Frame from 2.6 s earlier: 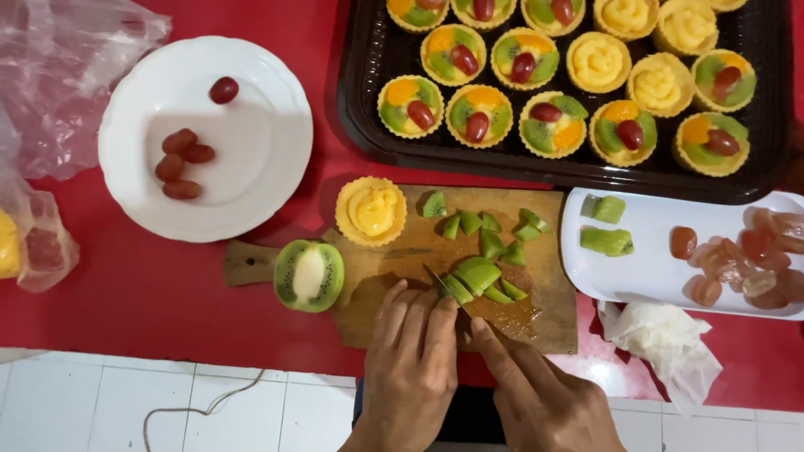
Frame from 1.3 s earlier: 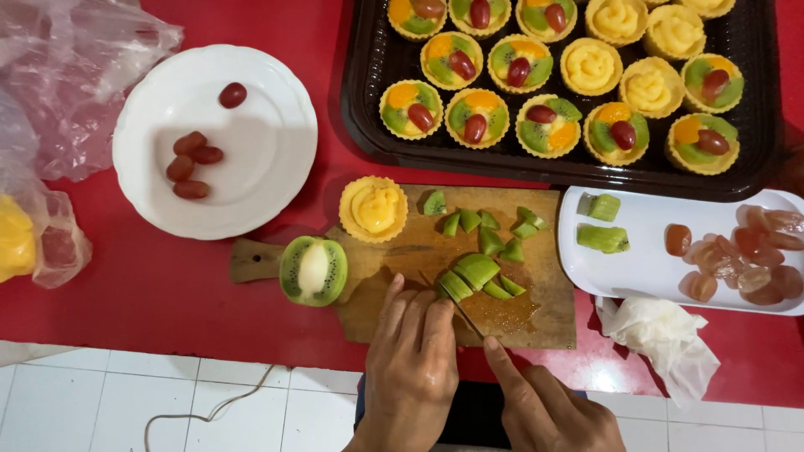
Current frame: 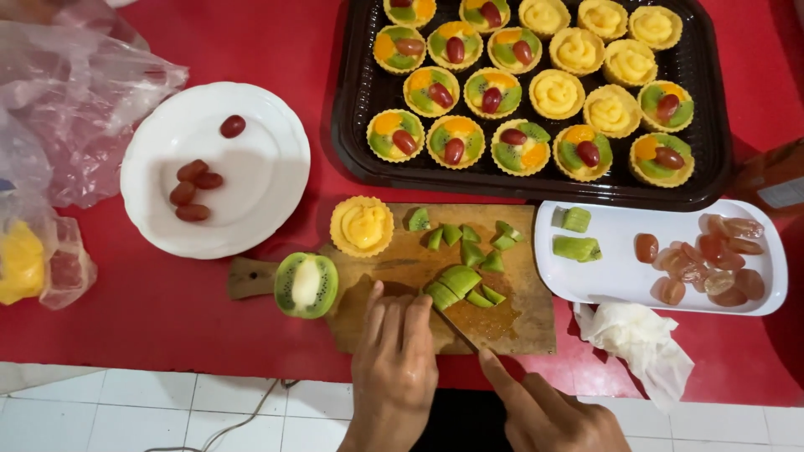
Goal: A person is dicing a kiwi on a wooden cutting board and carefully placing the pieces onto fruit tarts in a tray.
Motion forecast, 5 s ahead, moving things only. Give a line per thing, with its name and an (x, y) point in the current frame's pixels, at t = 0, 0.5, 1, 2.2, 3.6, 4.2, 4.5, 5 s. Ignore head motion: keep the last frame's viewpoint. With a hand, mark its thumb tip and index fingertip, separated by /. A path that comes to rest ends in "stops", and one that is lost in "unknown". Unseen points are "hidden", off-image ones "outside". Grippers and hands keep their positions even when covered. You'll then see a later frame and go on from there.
yellow-handled knife: (477, 352) (519, 373) (540, 355) (513, 345) (635, 349) (594, 352) (595, 350) (575, 352)
peeled kiwi chunk: (437, 295) (443, 298) hidden (446, 314) (590, 282) stops
peeled kiwi chunk: (460, 280) (460, 280) (464, 277) (464, 274) (469, 283) (461, 308) (458, 320) (448, 317)
left hand: (419, 309)/(429, 302) (420, 277)/(424, 274) (472, 294)/(470, 272) (441, 326)/(439, 328) (481, 309)/(492, 283) (471, 307)/(472, 290) (476, 376)/(473, 321) (412, 362)/(458, 303)
right hand: (525, 393)/(491, 355) (564, 402)/(530, 367) (579, 396)/(551, 351) (548, 380)/(527, 340) (650, 389)/(643, 338) (610, 393)/(605, 342) (609, 393)/(604, 341) (595, 394)/(580, 343)

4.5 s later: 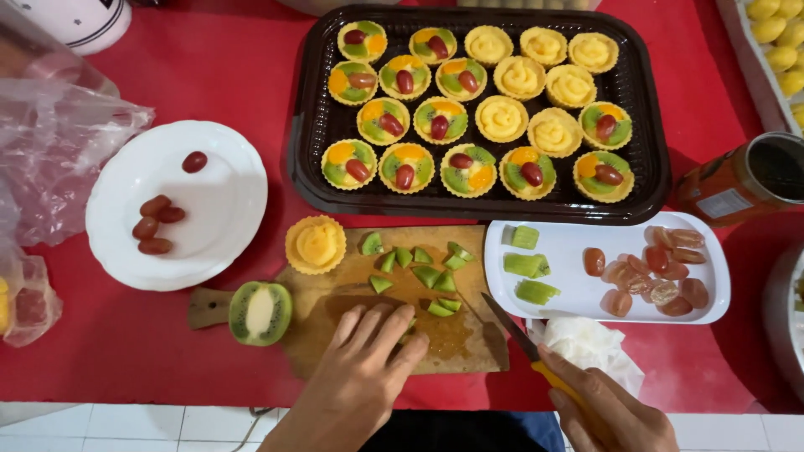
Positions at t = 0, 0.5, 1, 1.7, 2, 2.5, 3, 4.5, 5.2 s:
yellow-handled knife: (535, 359) (514, 362) (481, 373) (463, 371) (461, 371) (454, 361) (458, 366) (473, 376) (460, 349)
peeled kiwi chunk: (404, 335) (395, 333) (385, 330) (419, 335) (418, 335) (420, 333) (423, 334) (423, 330) (423, 323)
left hand: (422, 390)/(421, 336) (364, 379)/(408, 318) (402, 349)/(390, 326) (424, 346)/(411, 333) (422, 347)/(411, 332) (422, 346)/(411, 332) (423, 347)/(413, 334) (424, 348)/(412, 321) (424, 339)/(412, 316)
right hand: (550, 401)/(541, 350) (534, 403)/(517, 353) (506, 397)/(486, 359) (520, 403)/(470, 368) (521, 404)/(471, 369) (512, 401)/(463, 362) (520, 406)/(464, 363) (507, 411)/(481, 373) (504, 392)/(468, 351)

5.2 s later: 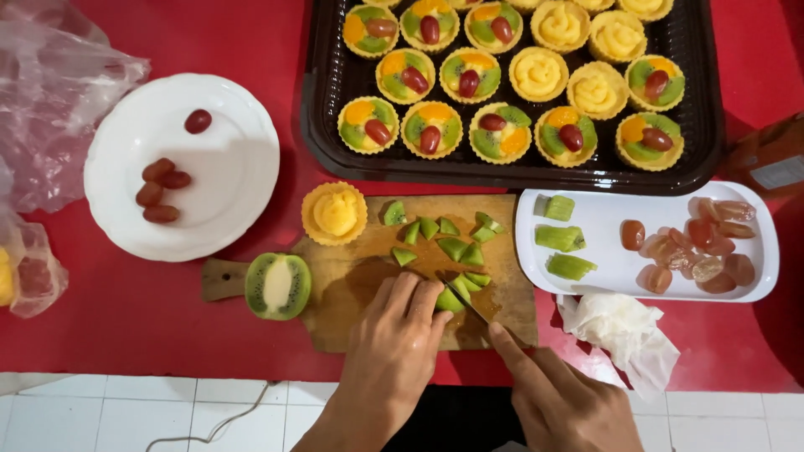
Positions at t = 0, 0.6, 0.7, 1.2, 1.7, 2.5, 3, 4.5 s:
yellow-handled knife: (490, 326) (493, 333) (492, 332) (493, 330) (483, 319) (478, 314) (504, 342) (652, 345)
left hand: (450, 315)/(439, 291) (450, 312)/(435, 287) (451, 312)/(434, 289) (450, 308)/(435, 289) (449, 308)/(435, 290) (444, 306)/(435, 291) (449, 312)/(435, 288) (585, 216)/(615, 243)
right hand: (536, 371)/(501, 330) (550, 374)/(506, 336) (545, 372)/(504, 333) (543, 372)/(505, 331) (535, 365)/(492, 321) (514, 359)/(486, 317) (547, 382)/(514, 343) (684, 381)/(672, 343)

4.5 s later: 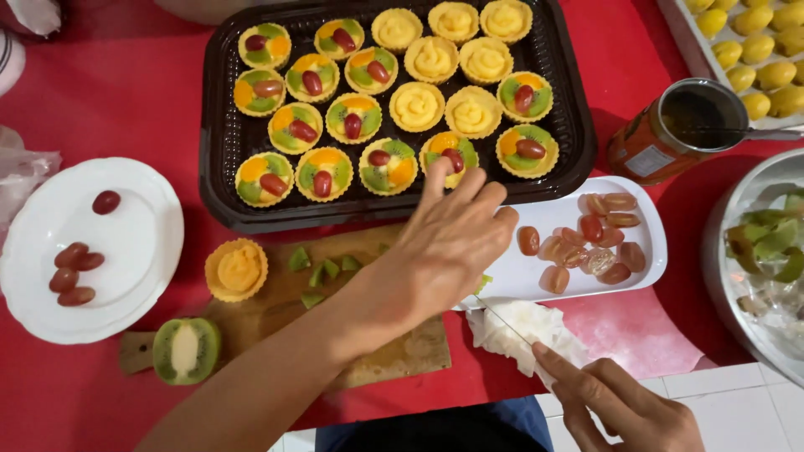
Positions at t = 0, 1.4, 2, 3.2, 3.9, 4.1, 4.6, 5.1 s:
yellow-handled knife: (533, 348) (383, 358) (374, 354) (369, 347) (420, 380) (404, 356) (388, 351) (386, 342)
small peeled kiwi piece: hidden (339, 332) (345, 333) (346, 332) (350, 328) (359, 320) stops
left hand: (454, 234)/(485, 255) (346, 341)/(327, 332) (345, 341)/(333, 330) (342, 338)/(332, 326) (355, 336)/(335, 322) (360, 329)/(344, 315) (357, 327)/(346, 310) (344, 333)/(345, 317)
right hand: (569, 377)/(541, 344) (432, 381)/(386, 355) (427, 381)/(375, 352) (414, 380)/(368, 347) (460, 406)/(421, 380) (451, 379)/(404, 353) (438, 384)/(392, 349) (440, 379)/(386, 345)

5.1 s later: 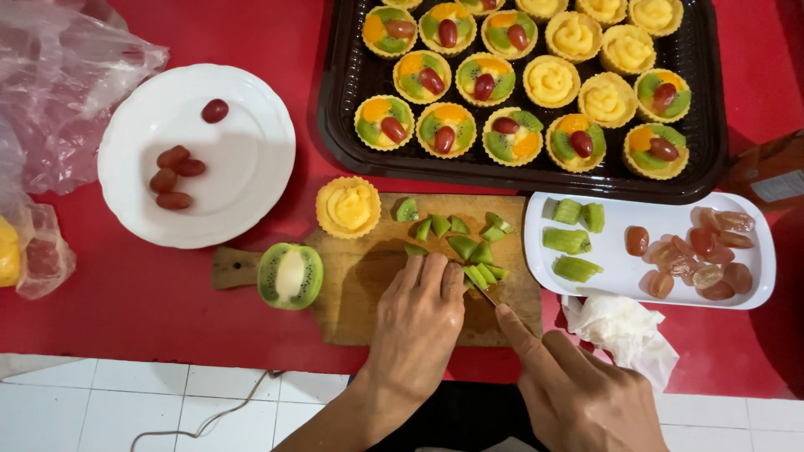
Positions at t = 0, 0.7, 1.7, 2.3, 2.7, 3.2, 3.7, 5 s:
yellow-handled knife: (498, 308) (524, 342) (569, 346) (555, 333) (564, 347) (606, 369) (496, 337) hidden
crumpled white tissue: (622, 333) (622, 333) (622, 333) (622, 333) (622, 333) (622, 333) (622, 333) (595, 316)
small peeled kiwi piece: (467, 281) hidden hidden (485, 285) (544, 265) (623, 252) stops
left hand: (442, 291)/(451, 276) (445, 289)/(459, 265) (467, 270)/(484, 270) (475, 280)/(476, 276) (549, 271)/(543, 254) (596, 229)/(608, 243) (605, 245)/(620, 216) (638, 350)/(640, 345)
right hand: (545, 355)/(507, 309) (560, 380)/(531, 338) (601, 386)/(581, 341) (586, 370)/(568, 322) (593, 384)/(578, 339) (623, 400)/(620, 359) (534, 378)/(512, 341) (643, 363)/(643, 354)

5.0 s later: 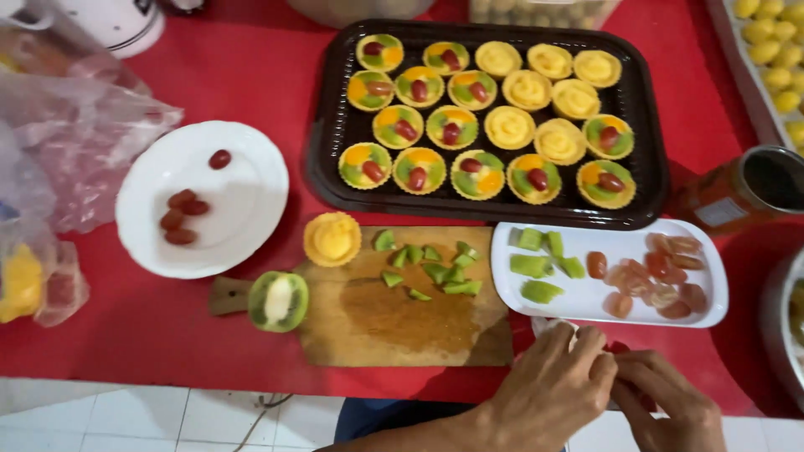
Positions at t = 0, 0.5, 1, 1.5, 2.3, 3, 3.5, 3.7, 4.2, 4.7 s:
crumpled white tissue: (559, 334) (607, 382) (615, 395) (573, 360) (563, 360) (565, 355) (574, 362) (579, 365) (585, 362) (585, 362)
left hand: (595, 364)/(597, 359) (602, 394)/(604, 376) (609, 431)/(615, 400) (357, 318)/(297, 285) (358, 291)/(311, 214) (483, 403)/(498, 322) unknown
right hand: (609, 379)/(608, 371) (618, 387)/(610, 366) (615, 393)/(596, 362) (587, 367)/(583, 364) (588, 341)/(594, 313) (574, 353)/(575, 341) unknown

